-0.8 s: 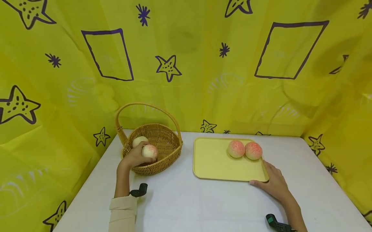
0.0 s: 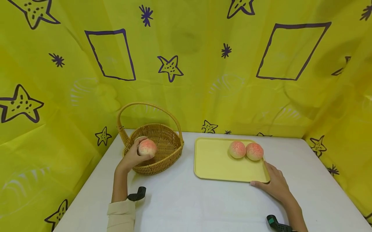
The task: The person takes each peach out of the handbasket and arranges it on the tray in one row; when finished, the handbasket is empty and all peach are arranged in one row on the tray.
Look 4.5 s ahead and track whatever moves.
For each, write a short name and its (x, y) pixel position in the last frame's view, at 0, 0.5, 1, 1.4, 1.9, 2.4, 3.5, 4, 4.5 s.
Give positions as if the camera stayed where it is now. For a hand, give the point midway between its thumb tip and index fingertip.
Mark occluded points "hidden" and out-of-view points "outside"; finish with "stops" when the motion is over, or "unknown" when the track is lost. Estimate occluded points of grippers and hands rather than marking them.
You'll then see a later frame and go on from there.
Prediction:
pink and cream peach: (147, 148) (144, 147) (153, 150) (168, 150) (188, 154) (205, 158) (218, 152) (220, 151) (221, 149)
left hand: (152, 146) (149, 145) (158, 148) (173, 149) (193, 154) (210, 157) (223, 151) (225, 149) (225, 147)

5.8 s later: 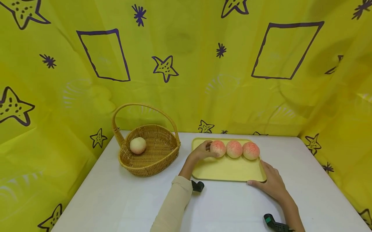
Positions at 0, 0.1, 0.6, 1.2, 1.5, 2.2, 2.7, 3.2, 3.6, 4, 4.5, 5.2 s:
pink and cream peach: (138, 146) (138, 146) (138, 146) (138, 146) (138, 146) (138, 146) (138, 146) (142, 147) (143, 146) (143, 147) (146, 143) (155, 143)
left hand: (218, 148) (218, 149) (214, 151) (204, 152) (183, 142) (147, 133) (144, 137) (147, 143) (147, 144) (147, 144) (150, 138) (160, 140)

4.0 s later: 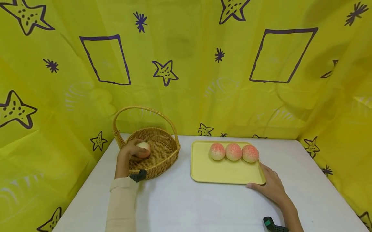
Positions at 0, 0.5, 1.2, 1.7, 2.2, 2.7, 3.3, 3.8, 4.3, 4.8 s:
pink and cream peach: (143, 150) (146, 146) (155, 146) (162, 148) (181, 154) (195, 158) (199, 154) stops
left hand: (147, 146) (150, 141) (160, 143) (169, 147) (187, 154) (200, 158) (204, 153) (205, 153) (207, 152) (204, 150)

